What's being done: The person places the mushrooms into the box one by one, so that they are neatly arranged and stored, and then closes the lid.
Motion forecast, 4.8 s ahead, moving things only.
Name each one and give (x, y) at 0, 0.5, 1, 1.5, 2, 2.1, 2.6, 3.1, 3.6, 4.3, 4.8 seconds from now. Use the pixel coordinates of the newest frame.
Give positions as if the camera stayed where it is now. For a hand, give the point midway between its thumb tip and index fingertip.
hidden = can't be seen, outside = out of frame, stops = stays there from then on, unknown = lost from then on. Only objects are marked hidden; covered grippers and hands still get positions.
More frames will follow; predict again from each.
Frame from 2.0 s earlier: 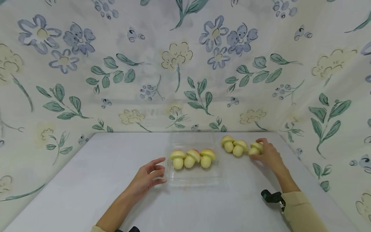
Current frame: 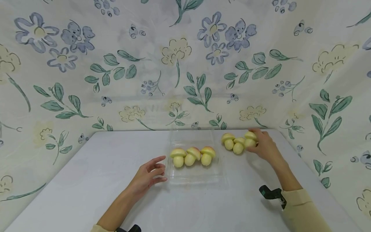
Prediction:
yellow toy mushroom with red-tipped cap: (250, 140) (239, 141) (230, 143) (220, 145) (204, 149) (200, 151) (186, 158) (179, 161) (177, 166) stops
right hand: (239, 139) (228, 139) (217, 143) (207, 146) (192, 150) (188, 151) (175, 158) (169, 160) (168, 162) (173, 160) (197, 144)

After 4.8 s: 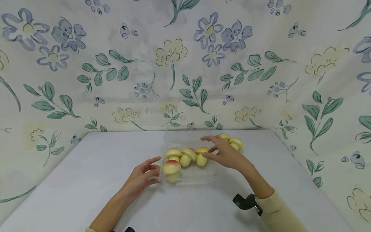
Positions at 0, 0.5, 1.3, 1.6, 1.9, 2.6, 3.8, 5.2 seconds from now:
yellow toy mushroom: (236, 144) (236, 144) (236, 144) (234, 146) (234, 147) (236, 148) (236, 148) (225, 143)
right hand: (192, 147) (207, 145) (220, 140) (222, 142) (223, 145) (223, 147) (224, 146) (214, 141)

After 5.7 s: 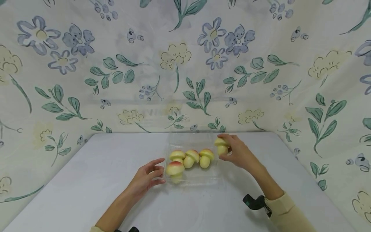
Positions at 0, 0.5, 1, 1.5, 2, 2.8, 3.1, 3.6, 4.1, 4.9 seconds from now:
yellow toy mushroom: (222, 146) (211, 153) (199, 159) (191, 165) (192, 167) (194, 171) stops
right hand: (209, 146) (199, 153) (186, 159) (180, 164) (181, 164) (185, 162) (187, 159) (195, 152) (206, 145) (218, 143)

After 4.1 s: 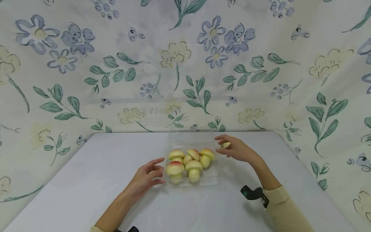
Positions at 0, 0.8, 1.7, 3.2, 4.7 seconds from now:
right hand: (205, 145) (217, 143) (219, 141) (217, 143) (215, 147)

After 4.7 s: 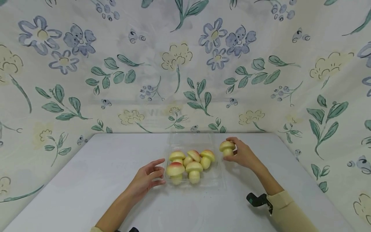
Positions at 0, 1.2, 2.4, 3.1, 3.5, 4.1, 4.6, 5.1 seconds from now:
yellow toy mushroom: (227, 149) (223, 150) (208, 163) (209, 166) (210, 166) (208, 172) stops
right hand: (216, 148) (211, 150) (196, 163) (197, 164) (199, 163) (202, 160) stops

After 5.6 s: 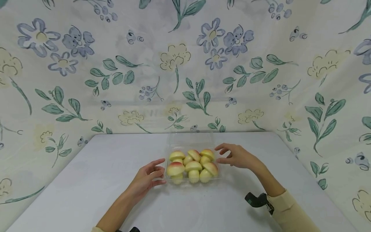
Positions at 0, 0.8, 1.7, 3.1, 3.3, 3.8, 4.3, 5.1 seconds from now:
clear plastic box's hinged lid: (191, 140) (191, 140) (191, 140) (191, 137) (191, 136) (191, 132) (190, 127) (191, 124)
right hand: (206, 155) (210, 146) (205, 141) (206, 137) (206, 136) (205, 135) (205, 130) (207, 126)

